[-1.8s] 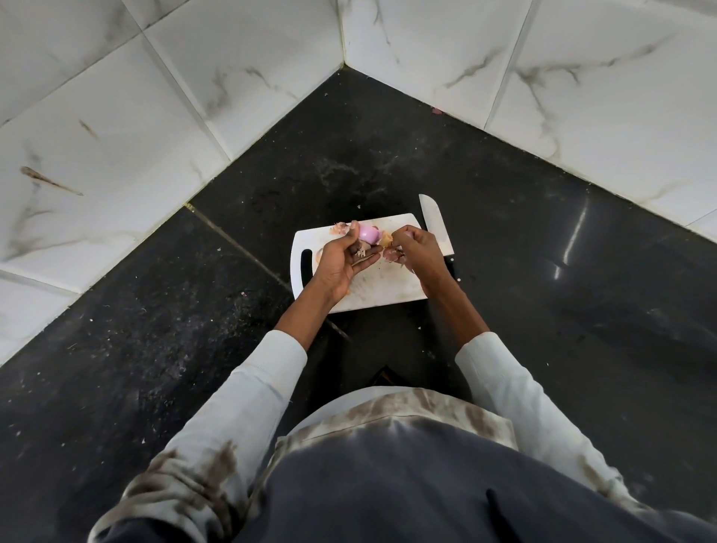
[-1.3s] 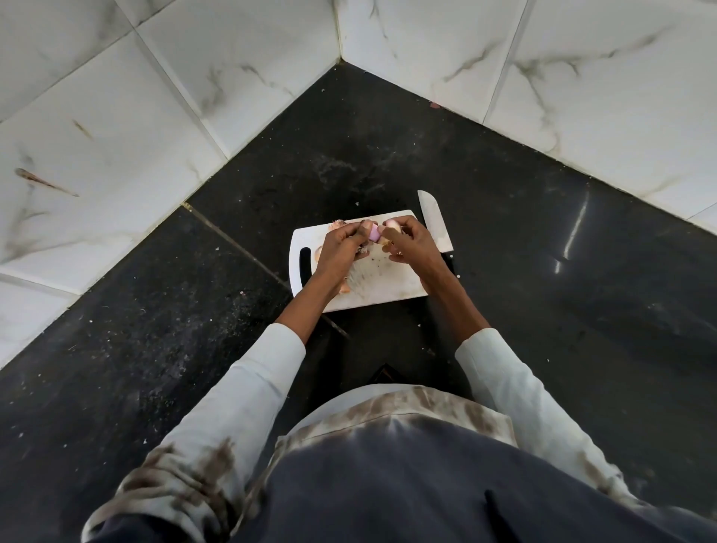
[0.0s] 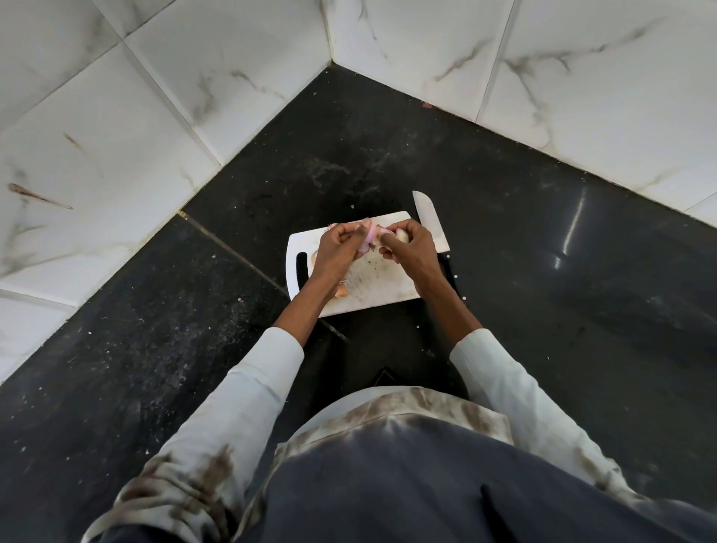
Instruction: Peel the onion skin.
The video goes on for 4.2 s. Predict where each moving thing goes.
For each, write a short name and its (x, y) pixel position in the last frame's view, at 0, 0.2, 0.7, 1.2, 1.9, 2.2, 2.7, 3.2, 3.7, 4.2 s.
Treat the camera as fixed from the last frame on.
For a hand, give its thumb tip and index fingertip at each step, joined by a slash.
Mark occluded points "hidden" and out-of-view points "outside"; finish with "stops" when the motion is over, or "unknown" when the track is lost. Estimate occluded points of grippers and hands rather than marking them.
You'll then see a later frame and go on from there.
small purple onion: (369, 233) (362, 233) (357, 238) (345, 233) (350, 232) (352, 234) (354, 240) (346, 239) (354, 234) (352, 230)
small pink onion segment: (401, 235) (400, 235) (399, 236) (402, 237) (382, 246) hidden hidden hidden hidden hidden
papery onion skin piece: (381, 233) (376, 235) (373, 239) (386, 236) (390, 287) stops
left hand: (367, 223)/(368, 229) (367, 227)/(366, 230) (351, 233)/(359, 235) (331, 230)/(348, 236) (337, 232)/(355, 236) (338, 231)/(356, 240) (346, 232)/(362, 246) (336, 237)/(361, 247) (346, 239)/(351, 233) (344, 236)/(356, 230)
right hand: (383, 234)/(389, 235) (384, 235)/(388, 236) (384, 237)/(384, 238) (386, 242)/(393, 232) (351, 253)/(367, 222) (366, 242)/(369, 235) (373, 232)/(370, 228) (379, 243)/(378, 237) (375, 226)/(367, 225) (358, 229)/(361, 222)

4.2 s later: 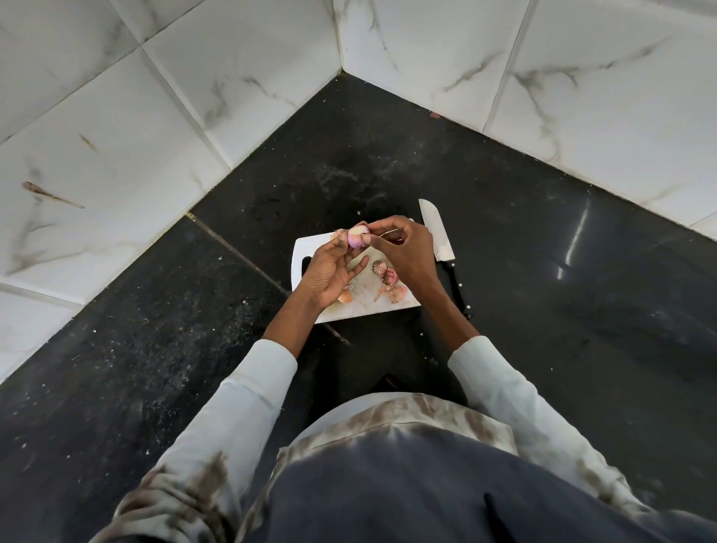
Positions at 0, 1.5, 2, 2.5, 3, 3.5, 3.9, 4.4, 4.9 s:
left hand: (351, 242)/(362, 236) (350, 232)/(363, 232) (346, 228)/(364, 228) (350, 228)/(361, 224) (352, 230)/(360, 224) (350, 237)/(351, 233) (358, 241)/(353, 230) (362, 239)/(356, 230) (362, 236)/(356, 230)
right hand: (365, 236)/(369, 228) (366, 237)/(369, 234) (365, 233)/(369, 222) (370, 232)/(373, 226) (361, 239)/(364, 235) (374, 254)/(383, 240) (364, 234)/(371, 233) (375, 232)/(374, 235) (374, 232)/(374, 232)

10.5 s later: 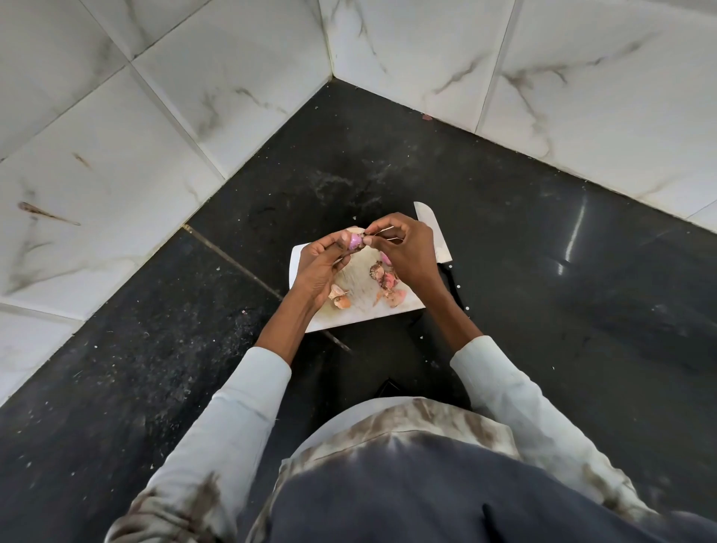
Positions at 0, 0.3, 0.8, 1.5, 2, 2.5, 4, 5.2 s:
left hand: (352, 237)/(360, 236) (353, 235)/(359, 233) (351, 234)/(355, 230) (343, 224)/(361, 232) (344, 227)/(360, 234) (347, 228)/(361, 236) (356, 238)/(355, 221) (354, 251)/(356, 234)
right hand: (367, 239)/(369, 234) (368, 238)/(371, 233) (366, 236)/(368, 235) (363, 231)/(369, 220) (374, 226)/(370, 221) (358, 230)/(363, 224) (366, 236)/(365, 228) (364, 239)/(361, 233)

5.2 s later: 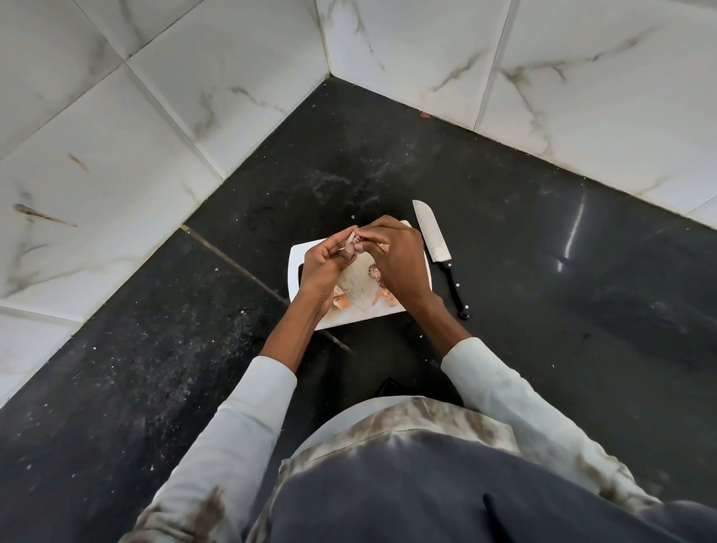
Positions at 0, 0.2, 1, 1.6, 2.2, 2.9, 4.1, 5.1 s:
small purple onion: (353, 243) (356, 240) (354, 241) (351, 244) (344, 251) (341, 252) (344, 248) (349, 248)
left hand: (352, 250)/(354, 233) (356, 249)/(354, 231) (347, 244)/(356, 243) (344, 228)/(358, 245) (351, 233)/(352, 253) (344, 236)/(353, 260) stops
right hand: (363, 238)/(359, 232) (365, 240)/(364, 240) (361, 253)/(364, 229) (362, 238)/(361, 233) (358, 246)/(362, 250) (355, 249)/(353, 240) (359, 246)/(358, 236) (349, 253)/(355, 252)

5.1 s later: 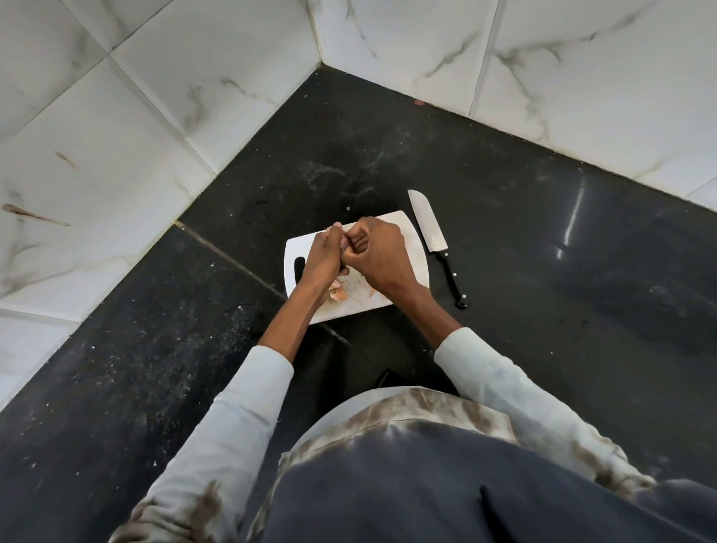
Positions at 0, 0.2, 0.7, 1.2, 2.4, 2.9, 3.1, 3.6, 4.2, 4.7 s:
left hand: (337, 225)/(350, 249) (340, 227)/(349, 246) (338, 234)/(353, 245) (339, 232)/(353, 251) (356, 241)/(352, 235) (356, 232)/(354, 226) (355, 235)/(351, 232) (351, 239)/(352, 236) (357, 237)/(354, 234) (348, 244)/(351, 233)
right hand: (344, 245)/(350, 244) (343, 247)/(350, 247) (350, 245)/(353, 247) (355, 244)/(352, 237) (353, 238)/(362, 232) (362, 230)/(366, 226) (358, 231)/(365, 230) (358, 237)/(359, 233) (349, 232)/(361, 234) (371, 240)/(365, 237)

